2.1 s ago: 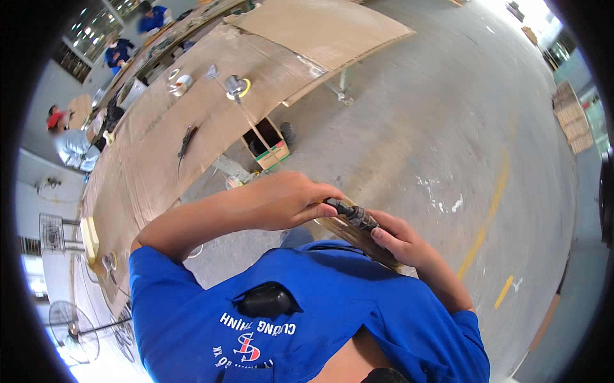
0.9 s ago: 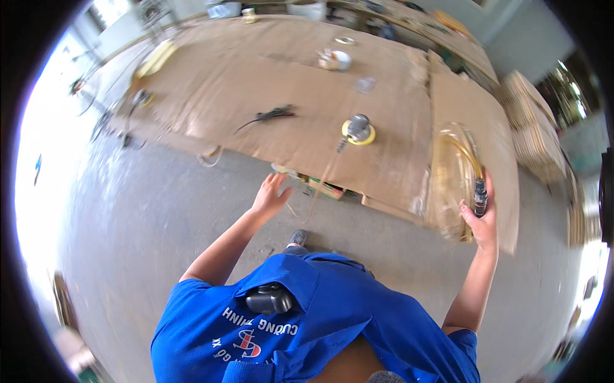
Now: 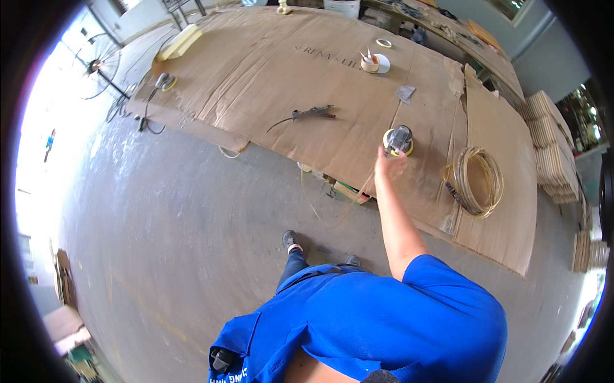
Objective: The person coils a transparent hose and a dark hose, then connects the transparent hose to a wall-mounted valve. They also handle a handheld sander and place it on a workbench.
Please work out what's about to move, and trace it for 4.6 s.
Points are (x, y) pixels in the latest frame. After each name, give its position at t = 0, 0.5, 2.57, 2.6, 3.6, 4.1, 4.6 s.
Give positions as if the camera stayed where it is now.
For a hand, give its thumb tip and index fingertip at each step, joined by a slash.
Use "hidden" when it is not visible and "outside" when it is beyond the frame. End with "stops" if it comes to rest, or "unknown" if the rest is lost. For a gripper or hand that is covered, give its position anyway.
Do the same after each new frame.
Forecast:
orbital sander with yellow pad: (399, 140) (367, 138) (370, 141) (371, 142) (199, 221) (188, 221) (187, 232)
black air blow gun: (312, 113) (312, 113) (454, 167) (459, 165) (227, 214) (208, 202) (224, 221)
thin transparent air hose: (321, 213) (331, 224) (349, 227) (347, 226) (257, 195) (235, 184) (245, 187)
left hand: (267, 312)/(266, 312) (256, 165)/(254, 163) (370, 141)/(375, 130) (368, 142)/(372, 131) (205, 227)/(199, 229) (202, 231)/(184, 227) (191, 236)/(188, 234)
right hand: (384, 147)/(398, 150) (374, 155)/(374, 161) (463, 192)/(446, 184) (469, 189)/(453, 180) (261, 195)/(242, 193) (234, 201)/(218, 196) (255, 213)/(236, 208)

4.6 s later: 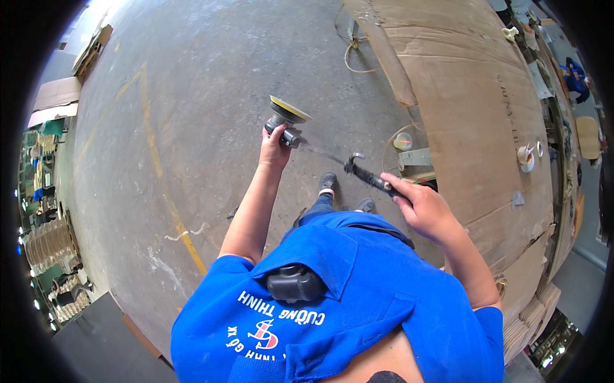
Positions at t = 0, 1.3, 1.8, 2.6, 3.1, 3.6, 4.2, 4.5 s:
orbital sander with yellow pad: (286, 120) (287, 117) (275, 119) (272, 122) (272, 126) (270, 129) stops
black air blow gun: (367, 176) (343, 169) (350, 180) (340, 160) (343, 165) (347, 164) (348, 166) (347, 174)
thin transparent air hose: (387, 146) (389, 143) (380, 148) (383, 133) (373, 150) (382, 143) (378, 145) (384, 144)
left hand: (284, 126)/(279, 117) (283, 121)/(278, 117) (276, 125)/(263, 117) (272, 127)/(263, 122) (264, 129)/(274, 123) (262, 132)/(283, 122) (259, 135)/(279, 126) (266, 142)/(265, 122)
right hand: (399, 199)/(387, 175) (366, 195)/(357, 172) (368, 196)/(359, 179) (360, 186)/(354, 162) (356, 187)/(351, 165) (359, 181)/(354, 162) (361, 181)/(354, 163) (377, 194)/(363, 171)

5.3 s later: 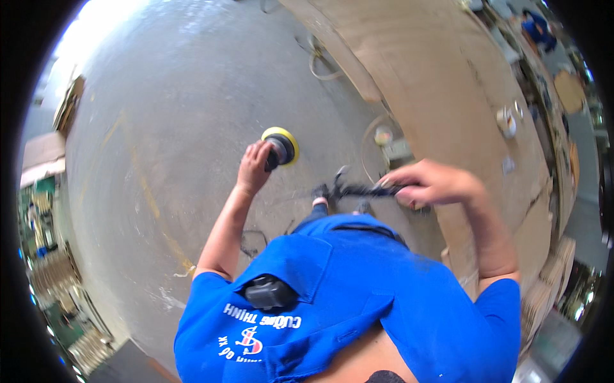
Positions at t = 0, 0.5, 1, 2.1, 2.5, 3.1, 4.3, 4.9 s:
orbital sander with yellow pad: (278, 148) (362, 105) (443, 131) (446, 121) stops
orbital sander with yellow pad: hidden hidden outside outside outside (194, 7) (189, 17) (199, 23)
black air blow gun: (360, 191) (490, 273) (468, 311) (375, 120) (337, 23) (235, 16) (244, 8) (235, 9)
thin transparent air hose: (366, 144) (429, 216) hidden hidden (303, 32) hidden (281, 14) (270, 10)
dark air hose: (265, 2) (265, 2) (265, 2) outside (258, 27) (241, 81) (242, 26) (201, 53)
left hand: (269, 160)/(270, 143) (341, 109)/(356, 90) (433, 128)/(442, 117) outside outside (200, 33)/(201, 40) (201, 52)/(194, 45) (204, 63)/(203, 47)
right hand: (410, 196)/(392, 186) (491, 303)/(498, 289) (471, 330)/(475, 321) (371, 125)/(379, 126) (333, 26)/(338, 31) (244, 20)/(248, 19) (252, 6)/(258, 9) (244, 4)/(251, 7)

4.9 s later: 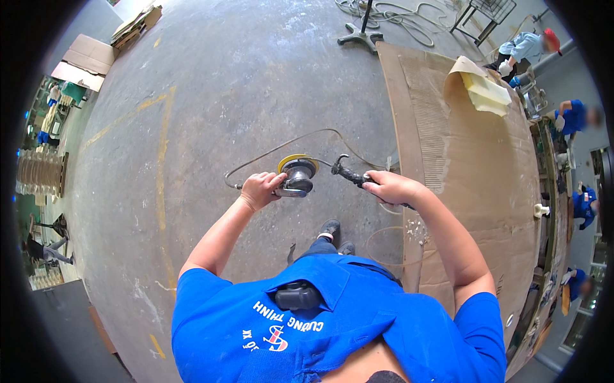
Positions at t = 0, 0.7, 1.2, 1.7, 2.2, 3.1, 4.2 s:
orbital sander with yellow pad: (296, 175) (293, 162) (302, 155) (425, 211) (462, 317) stops
black air blow gun: (350, 175) (338, 210) (348, 210) (403, 292) (389, 357) (415, 348) (423, 304)
thin transparent air hose: (386, 230) hidden hidden hidden hidden hidden (406, 346)
dark air hose: (278, 146) (273, 147) (281, 230) (349, 195) (421, 300) (410, 247) (388, 170)
left hand: (278, 197)/(284, 176) (280, 184)/(280, 165) (288, 165)/(284, 166) (400, 204)/(397, 193) (447, 314)/(447, 308) (452, 250)/(452, 238) (420, 317)/(435, 312)
right hand: (364, 185)/(369, 187) (356, 224)/(361, 218) (347, 232)/(350, 225) (392, 303)/(388, 301) (372, 358)/(374, 356) (401, 351)/(401, 348) (417, 328)/(418, 320)

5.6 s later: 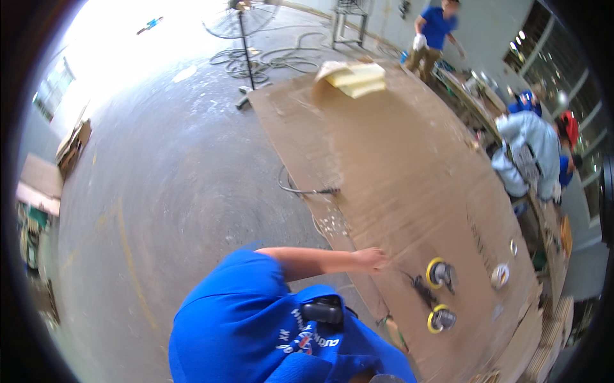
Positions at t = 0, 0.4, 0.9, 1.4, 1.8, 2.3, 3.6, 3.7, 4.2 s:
left hand: (377, 274)/(387, 265) (181, 194)/(189, 197) (43, 149)/(44, 136) (90, 93)/(88, 90) (185, 110)/(189, 111) (233, 80)/(232, 82) (306, 53)/(306, 55) (306, 54)/(305, 55) (340, 32)/(338, 33)
right hand: (361, 322)/(366, 316) (330, 273)/(335, 267) (292, 235)/(296, 230) (264, 190)/(269, 190) (227, 124)/(228, 131) (255, 88)/(257, 91) (374, 66)/(375, 67) (379, 63)/(381, 64) (373, 49)/(374, 52)

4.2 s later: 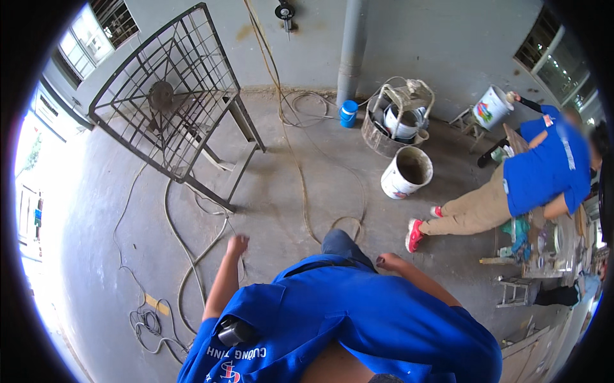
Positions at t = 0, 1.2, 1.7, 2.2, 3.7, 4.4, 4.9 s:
amber translucent air hose: (271, 67) (271, 67) (233, 44) (216, 35) (238, 9) (241, 7) (232, 9)
left hand: (247, 239)/(245, 241) outside outside outside outside outside outside
right hand: (376, 267)/(376, 263) (362, 133)/(363, 135) (356, 127)/(358, 130) (344, 105)/(346, 106) outside stops

